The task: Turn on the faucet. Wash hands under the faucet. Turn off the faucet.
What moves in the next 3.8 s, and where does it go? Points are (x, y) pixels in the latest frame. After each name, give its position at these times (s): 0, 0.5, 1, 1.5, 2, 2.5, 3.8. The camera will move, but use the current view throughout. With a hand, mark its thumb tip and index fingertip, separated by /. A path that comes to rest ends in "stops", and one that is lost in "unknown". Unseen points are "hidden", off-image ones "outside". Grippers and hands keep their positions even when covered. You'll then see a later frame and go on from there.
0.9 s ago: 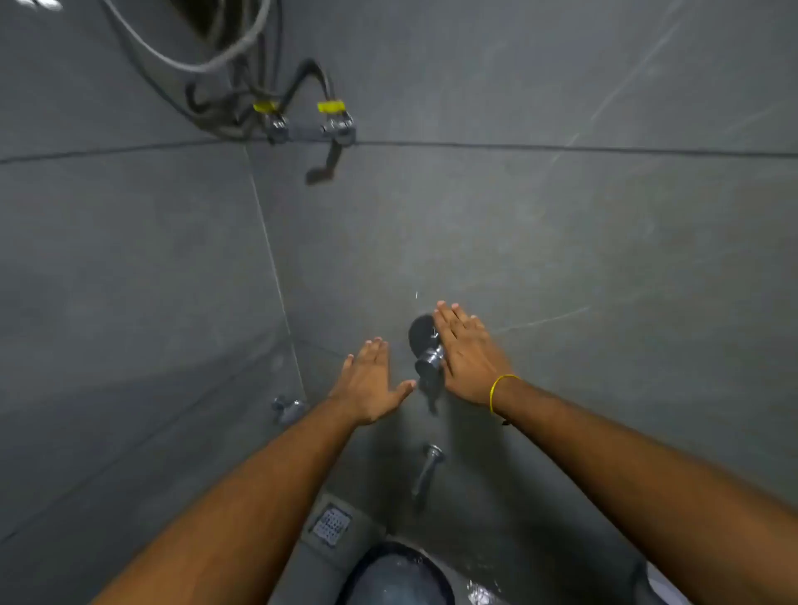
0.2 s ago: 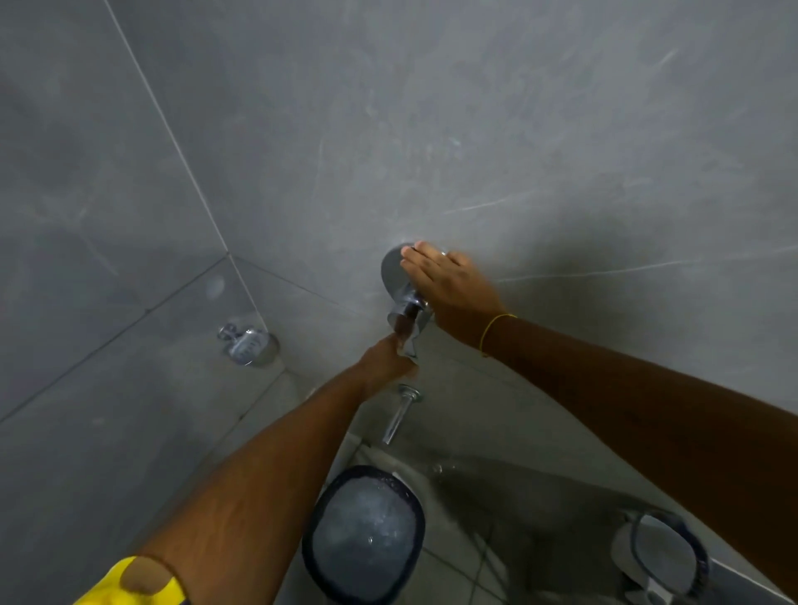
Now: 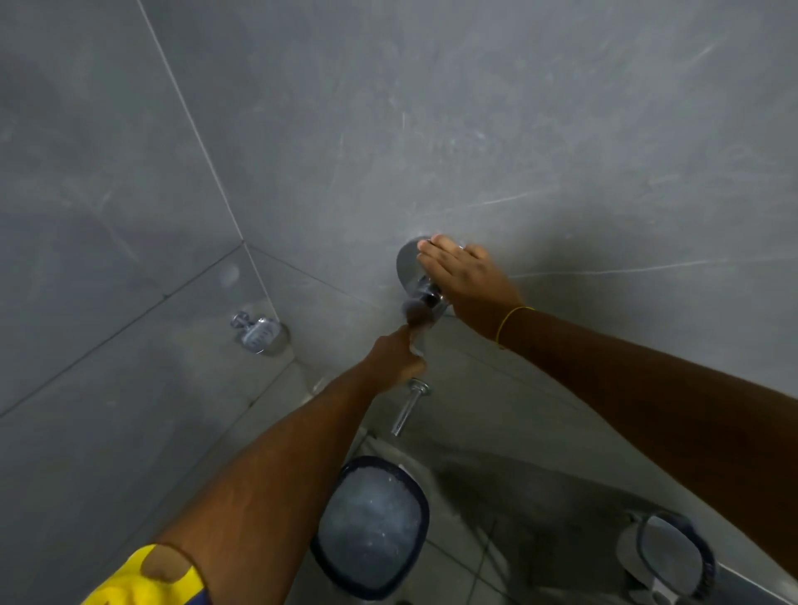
left hand: (417, 369)/(415, 341) (414, 374)/(403, 337) (414, 376)/(400, 319) (411, 373)/(398, 315) (413, 370)/(399, 316) (410, 373)/(394, 319) (387, 392)/(372, 335)
right hand: (451, 276)/(430, 259) (454, 274)/(431, 256) (450, 270)/(437, 260) (447, 262)/(441, 262) (448, 260)/(454, 266) (445, 251)/(456, 263) (455, 292)/(469, 306)

